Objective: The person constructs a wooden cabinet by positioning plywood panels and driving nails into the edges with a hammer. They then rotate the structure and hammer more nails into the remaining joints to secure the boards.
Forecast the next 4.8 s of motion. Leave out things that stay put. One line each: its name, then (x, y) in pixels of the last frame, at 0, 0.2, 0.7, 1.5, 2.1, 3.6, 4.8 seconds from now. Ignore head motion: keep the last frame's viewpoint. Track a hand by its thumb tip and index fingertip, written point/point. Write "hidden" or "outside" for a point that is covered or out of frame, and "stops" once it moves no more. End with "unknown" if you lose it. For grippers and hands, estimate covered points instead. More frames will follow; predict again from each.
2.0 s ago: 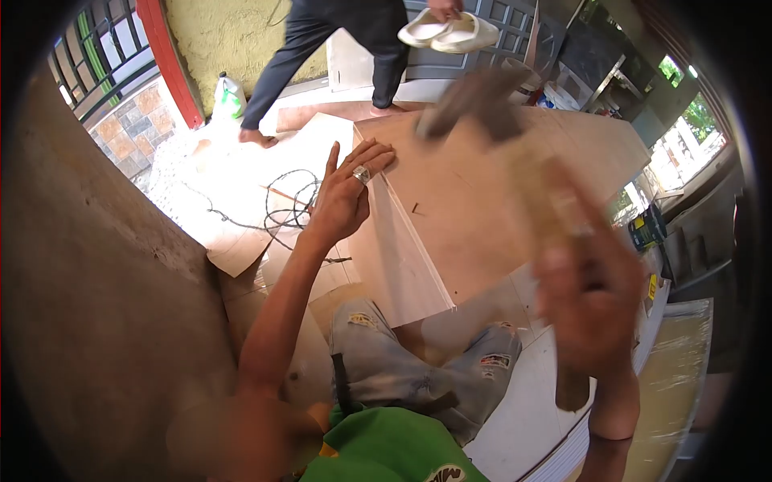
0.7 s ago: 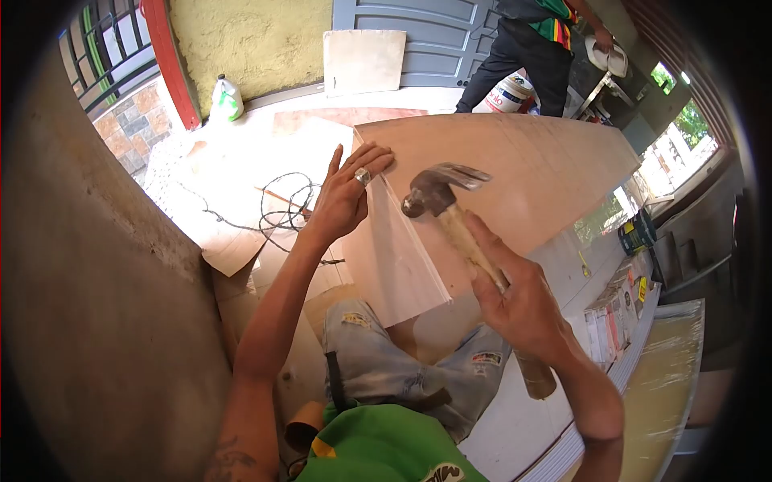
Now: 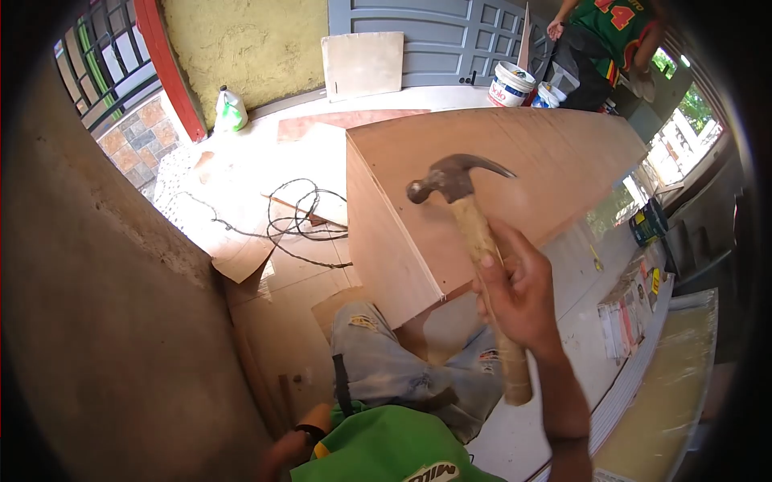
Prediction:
claw hammer with wooden handle: (475, 235) (496, 261) (499, 261) (496, 263) (497, 262) (645, 228) (501, 261)
small metal nail: hidden hidden hidden (424, 258) (419, 215) (432, 224) (426, 239)
left hand: (319, 438)/(316, 434) (333, 419)/(331, 416) (328, 417)/(325, 415) (424, 273)/(412, 218) (416, 229)/(421, 208) (431, 235)/(431, 230) (399, 168)/(417, 145)
right hand: (482, 260)/(482, 227) (490, 276)/(491, 251) (491, 278)/(493, 249) (486, 279)/(489, 251) (485, 279)/(488, 251) (627, 276)/(638, 206) (536, 302)/(530, 243)

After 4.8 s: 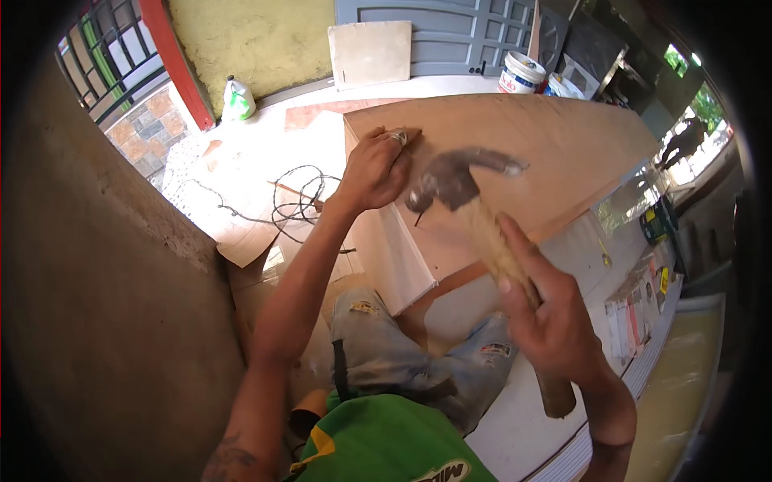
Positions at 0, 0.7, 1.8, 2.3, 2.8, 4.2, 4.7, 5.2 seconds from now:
claw hammer with wooden handle: (487, 241) (673, 329) (648, 324) (580, 240) (475, 266) (520, 381) (531, 353) (531, 395)
left hand: (393, 150)/(412, 127) (393, 159)/(412, 133) (393, 157)/(415, 138) (390, 155)/(413, 139) (394, 158)/(415, 141) (301, 352)/(305, 346) (490, 166)/(480, 171) (454, 173)/(451, 181)
right hand: (524, 285)/(520, 223) (664, 326)/(677, 224) (574, 339)/(572, 321) (510, 331)/(522, 310) (477, 306)/(496, 305) (504, 379)/(500, 385) (527, 357)/(520, 354) (538, 358)/(527, 367)

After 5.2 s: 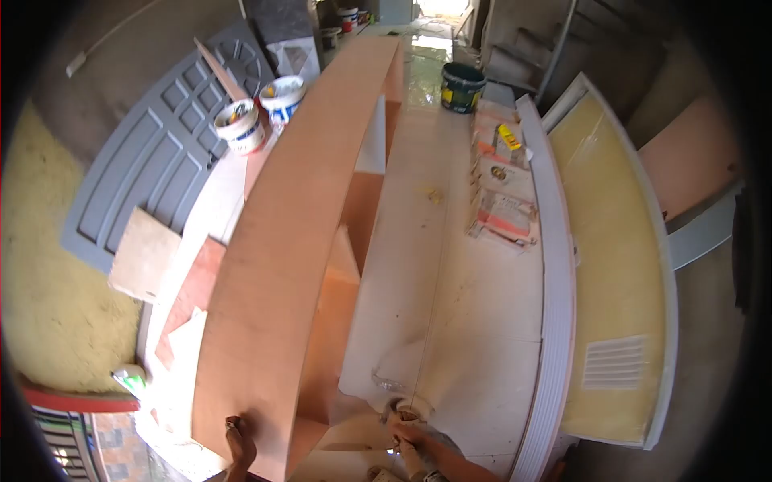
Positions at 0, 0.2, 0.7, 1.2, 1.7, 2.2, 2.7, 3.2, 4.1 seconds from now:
claw hammer with wooden handle: (407, 446) (431, 456) (571, 340) (551, 215) (506, 52) (421, 41) (406, 48) stops
left hand: (240, 421)/(243, 426) (252, 444)/(253, 447) (283, 322)/(283, 329) (360, 101)/(357, 106) (376, 50)/(374, 53) (354, 27)/(351, 30) (346, 41)/(345, 44) stops
right hand: (390, 426)/(392, 430) (431, 438)/(427, 446) (566, 358)/(573, 365) (544, 214)/(547, 225) (498, 54)/(499, 55) (418, 35)/(418, 40) (404, 45)/(402, 52) stops

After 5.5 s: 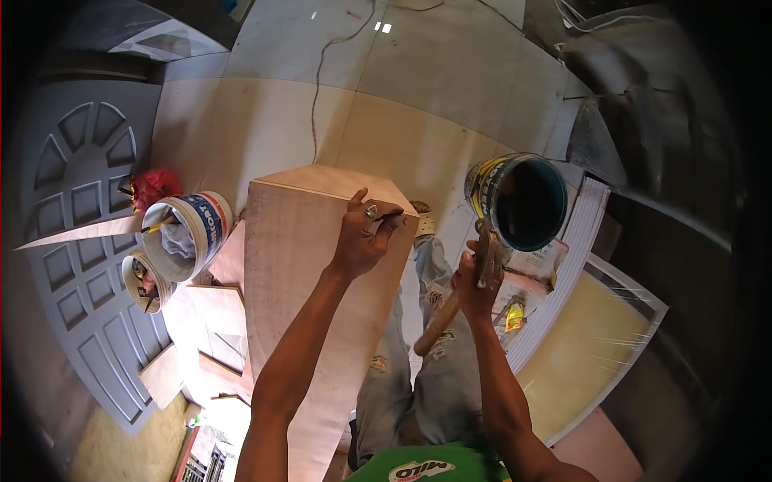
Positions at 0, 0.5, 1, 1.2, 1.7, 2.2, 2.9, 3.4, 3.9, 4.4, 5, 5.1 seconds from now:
claw hammer with wooden handle: (464, 289) (469, 330) (501, 338) (465, 307) (500, 318) (496, 300) (483, 300) (482, 302) (478, 302) (477, 324) (453, 285) (474, 296)
small metal nail: (393, 213) (405, 214) (413, 219) (415, 221) (411, 214) (400, 216) (405, 216) (406, 217) (406, 218) (413, 220) stops
left hand: (394, 218)/(397, 214) (405, 220)/(409, 213) (407, 224)/(413, 218) (407, 226)/(413, 220) (406, 217)/(407, 209) (398, 213)/(400, 202) (403, 219)/(407, 214) (404, 222)/(410, 217) (404, 223)/(410, 218) (406, 226)/(413, 220) (403, 227)/(412, 220) (402, 224)/(409, 215)
right hand: (463, 254)/(466, 245) (465, 303)/(467, 288) (477, 338)/(470, 311) (468, 317)/(452, 316) (504, 326)/(471, 329) (496, 313)/(470, 322) (478, 318)/(460, 325) (482, 323)/(459, 326) (481, 327)/(455, 327) (461, 320)/(449, 314) (441, 295)/(440, 301) (462, 302)/(450, 309)

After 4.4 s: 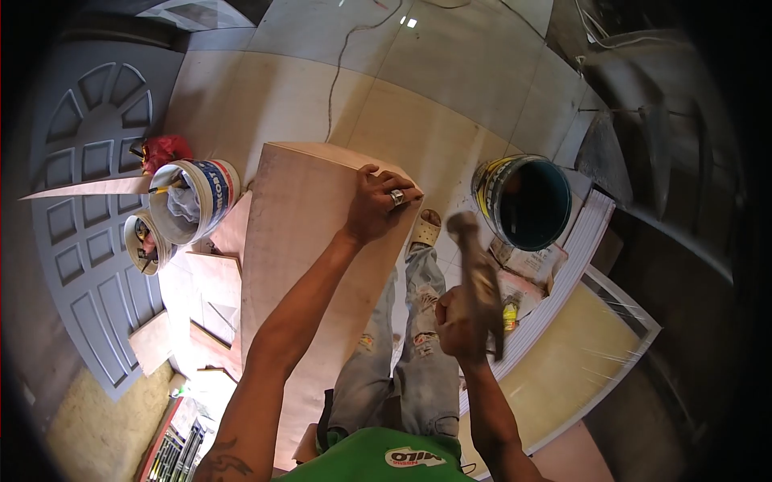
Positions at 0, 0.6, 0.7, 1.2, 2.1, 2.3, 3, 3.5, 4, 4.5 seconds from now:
claw hammer with wooden handle: (470, 301) (451, 264) (470, 277) (466, 272) (459, 223) (465, 215) (476, 305) (462, 315) (436, 261) (457, 262)
left hand: (410, 202)/(418, 196) (408, 203)/(417, 196) (406, 200)/(414, 191) (398, 185)/(396, 182) (397, 183)/(396, 182) (396, 185)/(395, 182) (392, 189)/(392, 186) stops
right hand: (455, 294)/(444, 290) (437, 272)/(437, 280) (457, 281)/(445, 289) (471, 287)/(449, 292) (472, 220)/(457, 243) (474, 220)/(459, 242) (439, 296)/(442, 300) (434, 297)/(435, 299) (428, 276)/(426, 281) (427, 274)/(422, 274)

